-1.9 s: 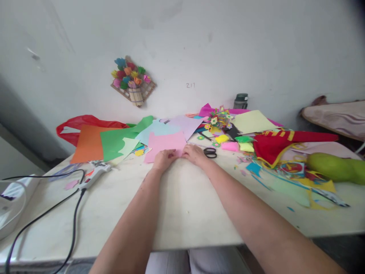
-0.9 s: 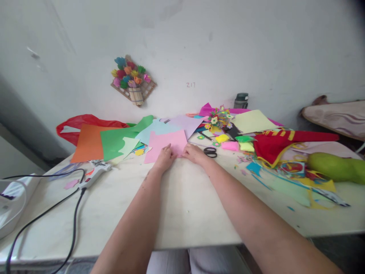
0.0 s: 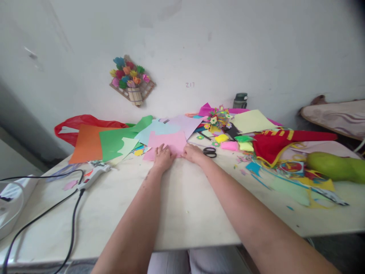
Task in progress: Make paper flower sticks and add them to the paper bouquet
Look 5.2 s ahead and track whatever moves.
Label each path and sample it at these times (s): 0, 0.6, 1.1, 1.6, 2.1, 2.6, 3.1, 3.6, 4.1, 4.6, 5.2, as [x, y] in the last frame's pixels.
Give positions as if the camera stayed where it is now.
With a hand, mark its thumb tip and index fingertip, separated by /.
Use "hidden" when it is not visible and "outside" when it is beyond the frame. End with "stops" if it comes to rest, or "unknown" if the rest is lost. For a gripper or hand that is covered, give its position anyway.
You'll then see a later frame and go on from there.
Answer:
left hand: [175, 154]/[172, 157] [175, 154]/[170, 156] [178, 155]/[175, 150] [178, 155]/[175, 152] [182, 157]/[186, 153] [192, 161]/[189, 154] [180, 162]/[178, 154] [166, 158]/[167, 152] [167, 159]/[166, 158] [164, 158]/[163, 159] [164, 157]/[161, 159]
right hand: [181, 154]/[184, 155] [180, 155]/[184, 154] [181, 155]/[184, 154] [187, 154]/[191, 154] [188, 154]/[191, 154] [189, 154]/[191, 153] [189, 152]/[190, 152] [179, 157]/[176, 156] [173, 157]/[174, 157] stops

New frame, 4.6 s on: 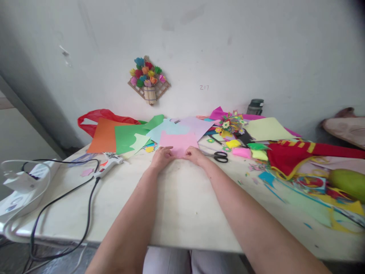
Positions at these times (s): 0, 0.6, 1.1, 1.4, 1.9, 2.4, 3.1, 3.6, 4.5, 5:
left hand: [174, 157]/[173, 158] [174, 156]/[171, 158] [172, 156]/[168, 158] [178, 156]/[173, 152] [176, 156]/[170, 152] [167, 158]/[164, 159] [163, 159]/[160, 160] [162, 158]/[158, 161] [164, 154]/[158, 149] [162, 157]/[155, 152]
right hand: [182, 157]/[185, 158] [182, 157]/[185, 158] [182, 158]/[185, 157] [181, 158]/[184, 157] [182, 158]/[185, 157] [181, 157]/[182, 156] [171, 158]/[175, 160] stops

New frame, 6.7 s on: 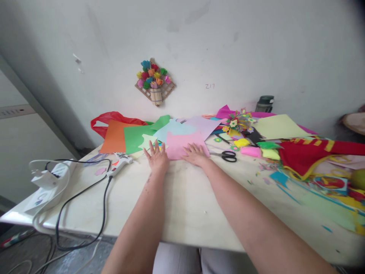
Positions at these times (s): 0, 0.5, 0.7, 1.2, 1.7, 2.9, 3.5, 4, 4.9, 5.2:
left hand: [166, 152]/[164, 144] [189, 158]/[188, 151] [189, 157]/[185, 150] [169, 157]/[167, 149] [188, 154]/[187, 148] [188, 153]/[183, 146] [193, 158]/[192, 152] [192, 158]/[191, 150] [192, 157]/[191, 155] [191, 157]/[190, 150]

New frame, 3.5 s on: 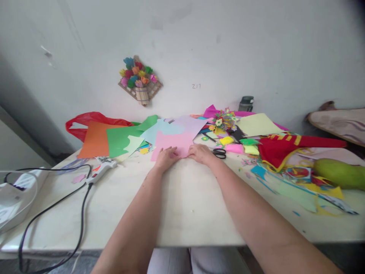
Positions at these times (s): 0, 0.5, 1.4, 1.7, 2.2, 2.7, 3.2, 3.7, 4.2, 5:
right hand: [190, 155]/[188, 156] [190, 155]/[188, 155] [183, 156]/[183, 156] [183, 156]/[185, 156] [183, 155]/[186, 155] [183, 154]/[187, 154] [183, 154]/[187, 155] [183, 155]/[187, 155] [192, 156]/[195, 154] [196, 154]/[198, 154]

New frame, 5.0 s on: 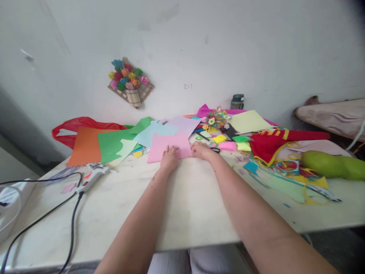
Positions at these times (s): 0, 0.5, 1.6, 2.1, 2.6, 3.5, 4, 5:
left hand: [174, 158]/[178, 148] [184, 154]/[179, 148] [166, 159]/[164, 157] [167, 157]/[163, 160] [166, 157]/[162, 161] [171, 156]/[165, 150] [162, 158]/[158, 157] [158, 159]/[154, 163]
right hand: [190, 154]/[193, 154] [193, 154]/[194, 153] [181, 151]/[181, 153] [176, 156]/[178, 156] [175, 157]/[179, 156] [172, 157]/[179, 156] [174, 158]/[178, 157] [163, 161]/[160, 162]

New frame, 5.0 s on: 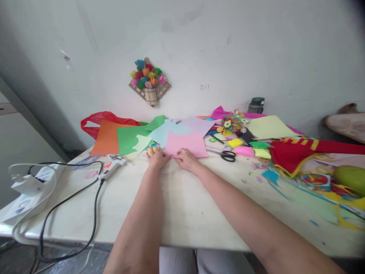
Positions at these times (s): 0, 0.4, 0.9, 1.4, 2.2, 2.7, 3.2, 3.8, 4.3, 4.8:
left hand: [171, 156]/[167, 159] [170, 155]/[164, 159] [168, 155]/[162, 158] [167, 155]/[160, 157] [170, 153]/[159, 145] [168, 154]/[159, 147] [162, 154]/[157, 147] [181, 154]/[172, 147] [173, 152]/[168, 147] [177, 149]/[178, 155]
right hand: [176, 159]/[173, 159] [175, 160]/[174, 161] [173, 162]/[172, 160] [172, 163]/[170, 160] [172, 162]/[171, 159] [177, 161]/[177, 162] [193, 159]/[192, 160] [190, 163]/[189, 157] [203, 158]/[201, 160] [199, 157]/[200, 158]

